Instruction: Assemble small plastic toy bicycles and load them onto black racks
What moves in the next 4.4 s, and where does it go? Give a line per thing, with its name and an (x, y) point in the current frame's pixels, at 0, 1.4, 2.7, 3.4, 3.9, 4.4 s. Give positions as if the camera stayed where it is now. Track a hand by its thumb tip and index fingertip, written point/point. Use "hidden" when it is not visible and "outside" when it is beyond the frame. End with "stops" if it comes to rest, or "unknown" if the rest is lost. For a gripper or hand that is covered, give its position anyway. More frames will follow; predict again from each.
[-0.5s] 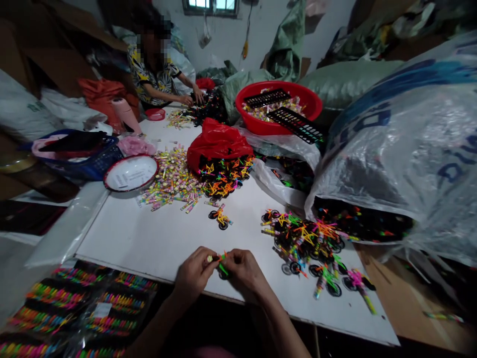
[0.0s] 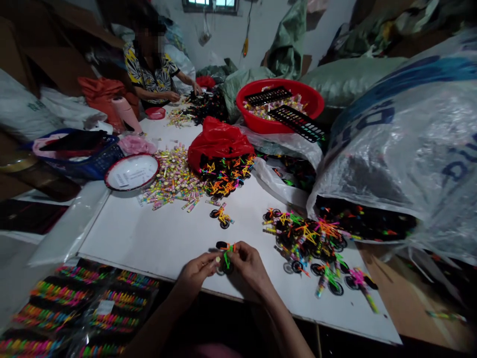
green toy bicycle: (226, 259) (358, 267) stops
yellow toy bicycle with orange handlebars: (221, 215) (217, 210) (216, 236) (216, 263) (227, 248) (222, 266)
colorful candy tube: (217, 261) (344, 223) hidden hidden hidden hidden
bunch of colorful candy tubes: hidden (186, 204) (197, 251) (198, 271) (193, 250) (190, 267)
left hand: (218, 260)/(222, 255) (186, 213)/(191, 211) (203, 249)/(204, 246) (210, 266)/(215, 259) (212, 251)/(213, 249) (217, 264)/(211, 265)
right hand: (226, 252)/(231, 258) (223, 226)/(218, 217) (225, 241)/(224, 236) (217, 254)/(221, 264) (225, 245)/(227, 253) (222, 256)/(226, 265)

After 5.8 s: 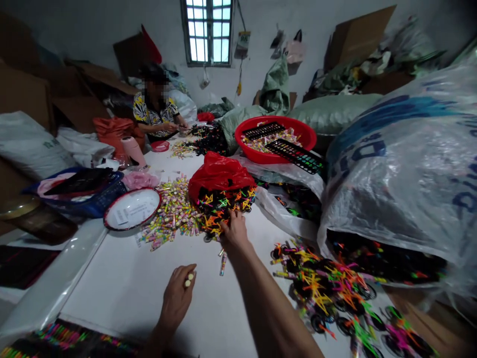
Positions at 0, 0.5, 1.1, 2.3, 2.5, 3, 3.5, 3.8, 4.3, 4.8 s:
pink toy bicycle with blue handlebars: hidden (204, 250) (213, 294) (229, 325) (227, 320) (235, 324) (229, 337) (223, 332) hidden hidden
orange toy bicycle with green handlebars: hidden hidden hidden hidden hidden hidden hidden hidden (211, 253) (214, 262)
bunch of colorful candy tubes: (189, 279) (188, 279) hidden (211, 318) (215, 321) (219, 323) (220, 334) (217, 337) (180, 285) (185, 287)
right hand: (222, 221)/(227, 210) (212, 250)/(209, 244) (225, 281)/(219, 268) (226, 307)/(232, 317) (226, 305)/(233, 316) (235, 308)/(238, 317) (227, 331)/(231, 325) (219, 336)/(229, 326) (278, 266)/(283, 259) (217, 254)/(227, 249)

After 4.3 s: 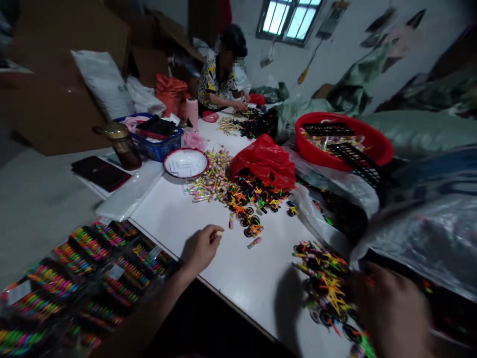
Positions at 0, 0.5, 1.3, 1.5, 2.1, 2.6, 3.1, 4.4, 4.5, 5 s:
orange toy bicycle with green handlebars: (249, 221) (248, 229) (235, 256) (228, 269) (228, 295) (215, 339) (218, 302) hidden hidden hidden
yellow toy bicycle: hidden hidden hidden hidden hidden hidden (232, 239) (248, 225) (246, 234) (255, 254)
bunch of colorful candy tubes: (218, 234) (221, 237) (225, 242) (227, 259) (219, 271) (227, 310) (220, 290) (230, 232) (229, 233) (236, 252)
left hand: (220, 233)/(225, 230) (231, 232)/(236, 231) (234, 252)/(233, 243) (229, 264)/(231, 263) (237, 284)/(236, 275) (242, 319)/(240, 307) (226, 292)/(228, 290) (236, 231)/(235, 226) (237, 234)/(236, 227) (239, 252)/(240, 249)
right hand: (318, 254)/(319, 252) (249, 225)/(256, 225) unknown

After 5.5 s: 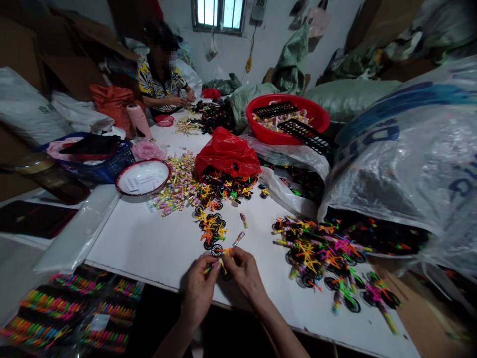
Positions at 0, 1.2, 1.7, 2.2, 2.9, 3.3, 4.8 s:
yellow toy bicycle: (209, 239) (203, 244) (222, 217) (210, 223) (221, 254) (224, 263) hidden
bunch of colorful candy tubes: hidden (170, 228) (174, 225) (191, 231) (204, 256) (207, 264) (210, 266)
left hand: (222, 262)/(222, 260) (164, 223)/(167, 217) (174, 228)/(178, 220) (202, 226)/(199, 224) (216, 256)/(215, 255) (220, 265)/(219, 264) (220, 258)/(221, 255)
right hand: (228, 253)/(230, 263) (213, 239)/(209, 233) (232, 213)/(230, 215) (216, 225)/(213, 225) (221, 249)/(224, 257) (224, 256)/(228, 265) (228, 269)/(222, 252)

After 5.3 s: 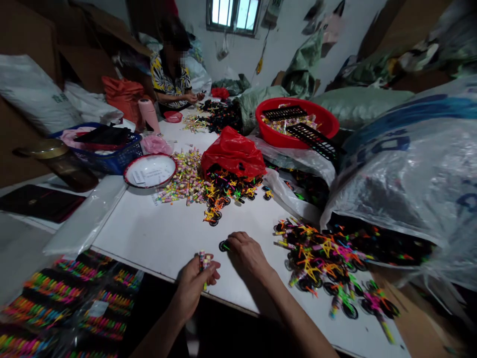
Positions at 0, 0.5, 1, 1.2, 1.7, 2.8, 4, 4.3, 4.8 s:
yellow toy bicycle with green handlebars: (229, 245) (253, 247) (248, 273) (240, 275) (281, 237) hidden hidden hidden hidden
orange toy bicycle with yellow handlebars: (213, 215) (213, 215) (213, 215) (213, 215) (213, 215) (218, 234) (226, 265) (241, 253) hidden
bunch of colorful candy tubes: (205, 263) (213, 256) (209, 268) (207, 269) (201, 244) hidden (206, 267) (212, 259) hidden
left hand: (216, 260)/(213, 256) (222, 258)/(222, 254) (224, 273)/(217, 278) (222, 273)/(217, 278) (208, 244)/(209, 241) unknown
right hand: (238, 246)/(230, 243) (236, 248)/(235, 257) (229, 266)/(230, 273) (229, 268)/(232, 275) (279, 242)/(278, 248) (226, 238)/(222, 234) (226, 259)/(230, 270) (253, 252)/(253, 262) (212, 217)/(206, 211)

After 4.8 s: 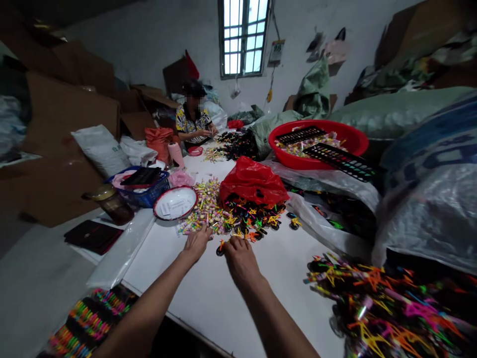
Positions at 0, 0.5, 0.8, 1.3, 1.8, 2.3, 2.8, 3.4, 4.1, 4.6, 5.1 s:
yellow-orange toy bicycle: (224, 248) (237, 272) (242, 271) stops
yellow toy bicycle with orange handlebars: hidden (249, 252) (250, 255) (250, 255) (247, 251) (261, 274) (262, 283) (248, 314) (254, 287) (320, 274) hidden
orange toy bicycle: (251, 237) (259, 251) (271, 269) (271, 269) (271, 269) (271, 269) (271, 269) (271, 269) (271, 269) (271, 269) (294, 296)
bunch of colorful candy tubes: hidden hidden hidden (181, 234) (207, 267) (229, 282) (228, 298) (222, 307) (245, 287) (240, 324) (233, 287)
left hand: (208, 237)/(213, 237) (219, 227)/(219, 224) (223, 239)/(221, 235) (184, 240)/(184, 238) (212, 265)/(212, 259) (241, 284)/(239, 282) (241, 301)/(237, 293) (240, 316)/(238, 310) (250, 289)/(251, 286) (231, 318)/(237, 308) (241, 296)/(242, 290)
right hand: (231, 252)/(224, 244) (248, 276)/(239, 266) (247, 276)/(240, 268) (245, 280)/(238, 272) (243, 258)/(242, 246) (272, 283)/(277, 282) (267, 291)/(264, 291) (249, 304)/(251, 316) (255, 280)/(261, 290) (326, 277)/(318, 264) (290, 297)/(285, 289)

